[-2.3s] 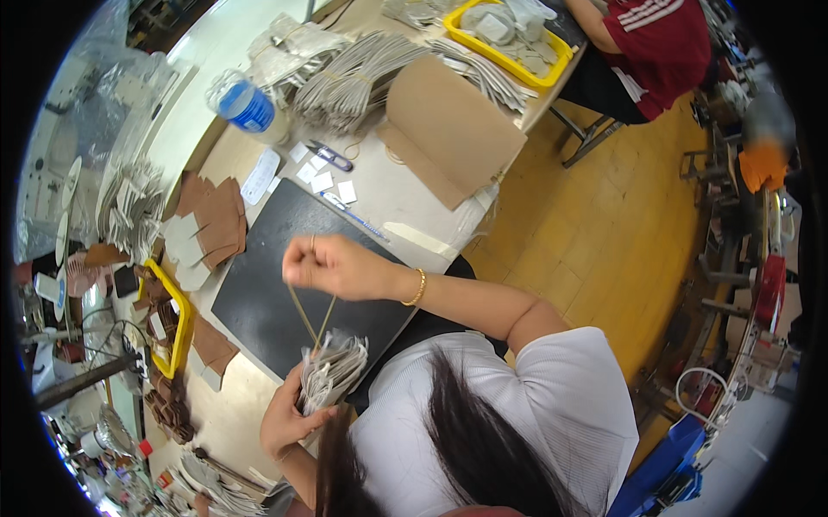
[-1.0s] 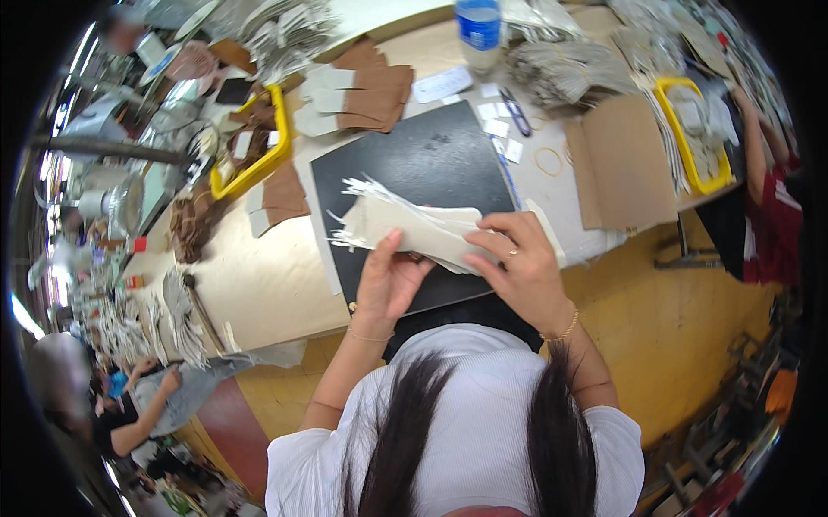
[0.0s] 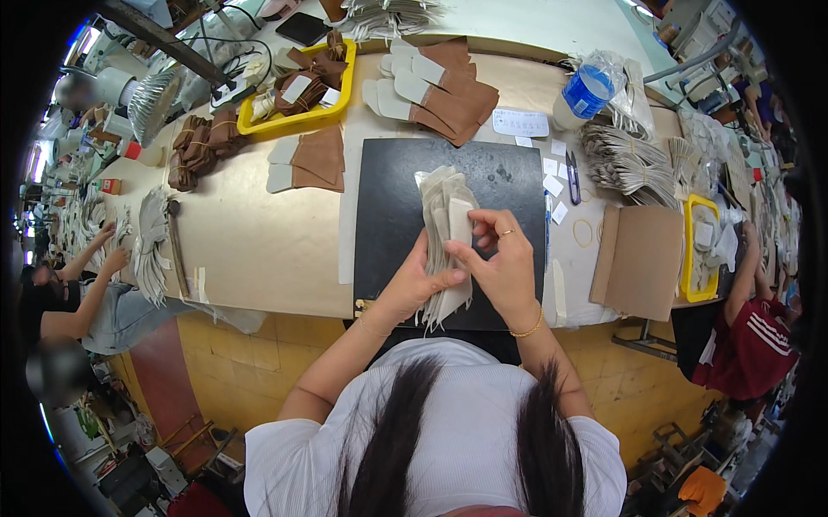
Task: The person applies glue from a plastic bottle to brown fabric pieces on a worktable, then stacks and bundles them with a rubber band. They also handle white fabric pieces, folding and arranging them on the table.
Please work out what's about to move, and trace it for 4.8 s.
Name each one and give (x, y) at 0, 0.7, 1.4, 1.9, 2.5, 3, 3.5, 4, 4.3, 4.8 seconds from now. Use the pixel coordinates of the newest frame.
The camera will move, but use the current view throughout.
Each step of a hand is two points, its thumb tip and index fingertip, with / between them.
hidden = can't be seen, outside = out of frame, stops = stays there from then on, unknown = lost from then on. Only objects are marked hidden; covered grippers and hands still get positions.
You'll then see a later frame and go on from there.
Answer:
stack of white fabric pieces: (444, 243) (416, 246) (407, 240) (386, 242) (364, 256) (363, 245) (361, 238) (296, 248) (287, 255) (338, 279)
smaller stack of white fabric pieces: hidden hidden hidden hidden hidden (382, 290) (379, 284) (398, 270) (370, 231) (362, 218)
single white fabric piece: hidden (464, 249) (470, 222) stops
left hand: (466, 272)/(450, 220) (425, 261)/(425, 224) (416, 261)/(402, 217) (394, 269)/(383, 223) (375, 295)/(378, 238) (375, 297)/(374, 244) (363, 289)/(371, 241) (312, 279)/(322, 245) (317, 295)/(316, 253) (344, 312)/(329, 247)
right hand: (454, 244)/(473, 218) (466, 231)/(466, 220) (441, 234)/(450, 223) (404, 243)/(418, 231) (376, 275)/(377, 218) (389, 282)/(378, 271) (382, 286)/(369, 277) (408, 231)/(432, 193) (375, 227)/(371, 176) (333, 318)/(287, 237)

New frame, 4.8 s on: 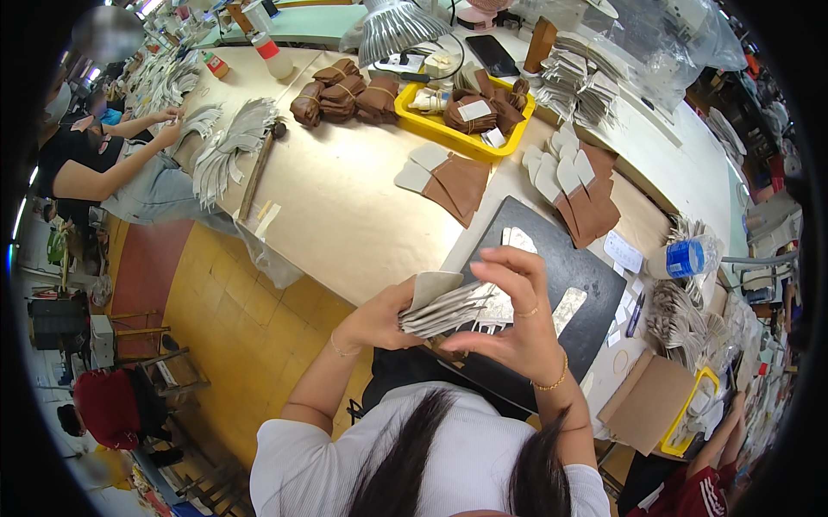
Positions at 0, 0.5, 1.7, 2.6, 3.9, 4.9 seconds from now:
stack of white fabric pieces: (444, 308) (462, 333) (499, 330) (599, 394) (516, 315) (461, 281)
left hand: (433, 338)/(450, 275) (451, 356)/(470, 277) (483, 299)/(511, 292) (504, 276)/(484, 226) (498, 305)/(517, 293) (440, 286)/(478, 299)
right hand: (448, 347)/(474, 265) (482, 346)/(508, 337) (494, 338)/(516, 318) (603, 394)/(638, 360) (559, 320)/(559, 322) (488, 301)/(517, 256)

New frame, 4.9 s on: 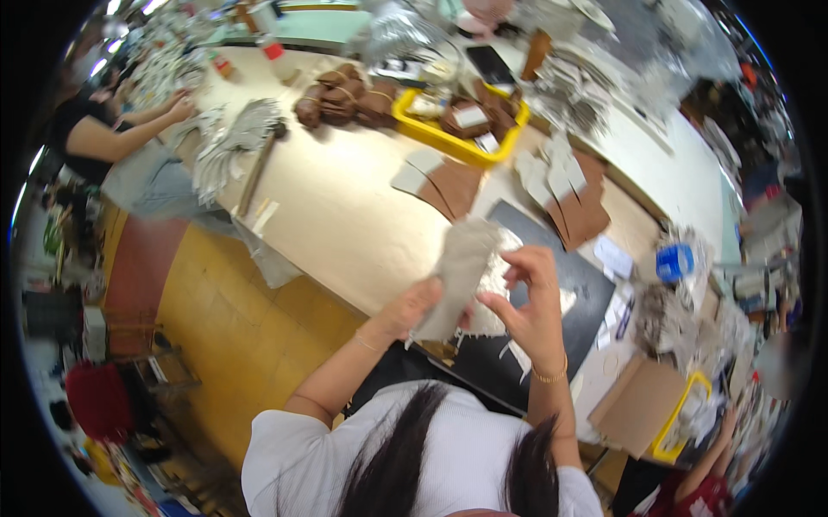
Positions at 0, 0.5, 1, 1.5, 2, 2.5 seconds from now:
stack of white fabric pieces: (455, 278) (568, 319) (550, 341) (536, 337) (524, 340) (522, 351)
left hand: (435, 281)/(472, 297) (520, 327)/(529, 324) (523, 304)/(510, 250) (483, 297)/(532, 265) (492, 296)/(497, 253) (496, 308)/(497, 282)
right hand: (482, 297)/(511, 254) (569, 329)/(579, 302) (572, 328)/(591, 306) (556, 327)/(602, 289) (550, 325)/(573, 288) (555, 340)/(562, 320)

